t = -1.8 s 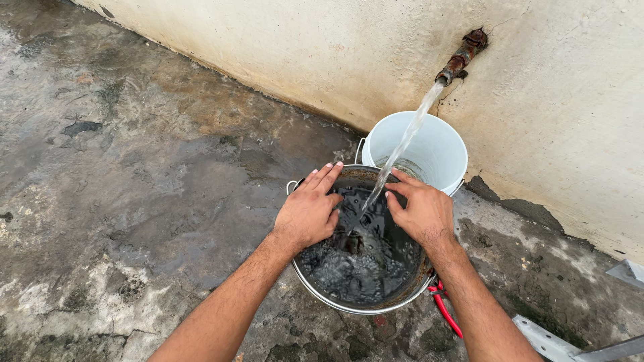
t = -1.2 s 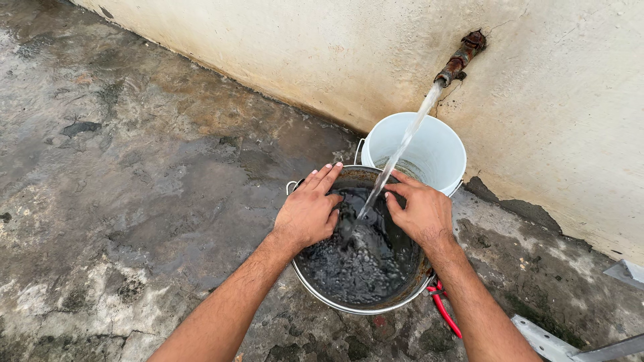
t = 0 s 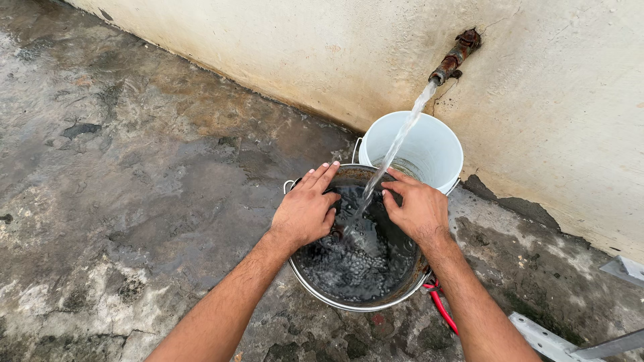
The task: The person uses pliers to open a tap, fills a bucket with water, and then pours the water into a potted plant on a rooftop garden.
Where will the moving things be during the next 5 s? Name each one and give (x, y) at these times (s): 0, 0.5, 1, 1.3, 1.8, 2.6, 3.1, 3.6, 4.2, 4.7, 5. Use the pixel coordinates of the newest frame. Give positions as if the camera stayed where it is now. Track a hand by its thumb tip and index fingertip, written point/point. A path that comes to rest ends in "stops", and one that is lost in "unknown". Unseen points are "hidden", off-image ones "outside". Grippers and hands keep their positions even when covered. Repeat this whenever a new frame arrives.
left hand: (333, 213)/(335, 199) (332, 212)/(335, 198) (332, 214)/(335, 199) (332, 214)/(336, 199) (332, 214)/(335, 199) (332, 212)/(335, 199) (333, 213)/(336, 198) (332, 213)/(333, 200) (332, 212)/(334, 198) (331, 205)/(337, 200) (358, 203)/(362, 195)
right hand: (387, 196)/(385, 188) (388, 196)/(385, 188) (387, 196)/(385, 187) (387, 196)/(386, 188) (387, 196)/(386, 189) (387, 197)/(385, 189) (387, 197)/(385, 188) (387, 196)/(386, 188) (387, 193)/(387, 186) (387, 195)/(386, 187) (400, 182)/(400, 175)

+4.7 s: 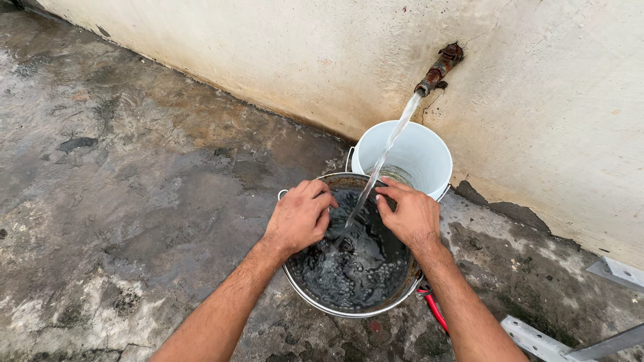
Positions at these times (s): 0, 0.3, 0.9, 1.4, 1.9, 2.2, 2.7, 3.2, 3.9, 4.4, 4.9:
red-handled pliers: (430, 303) (430, 303) (437, 304) (461, 282) (505, 222) (500, 89) (501, 54) (496, 55) (467, 65) (454, 60) (505, 68)
left hand: (325, 213)/(331, 207) (351, 210)/(355, 202) (432, 253)/(436, 244) (439, 236)/(438, 231) (457, 160)/(454, 166) (487, 107)/(457, 114) (507, 120)/(486, 118) (497, 113)/(481, 107) (475, 120)/(456, 126) (446, 109)/(432, 127) (497, 121)/(472, 129)
right hand: (380, 202)/(379, 193) (392, 189)/(392, 182) (424, 303)/(436, 285) (447, 285)/(459, 280) (497, 238)/(491, 239) (484, 137)/(470, 149) (464, 81)/(492, 80) (451, 83)/(480, 82) (449, 101)/(465, 98) (425, 90)/(448, 109) (467, 104)/(484, 112)

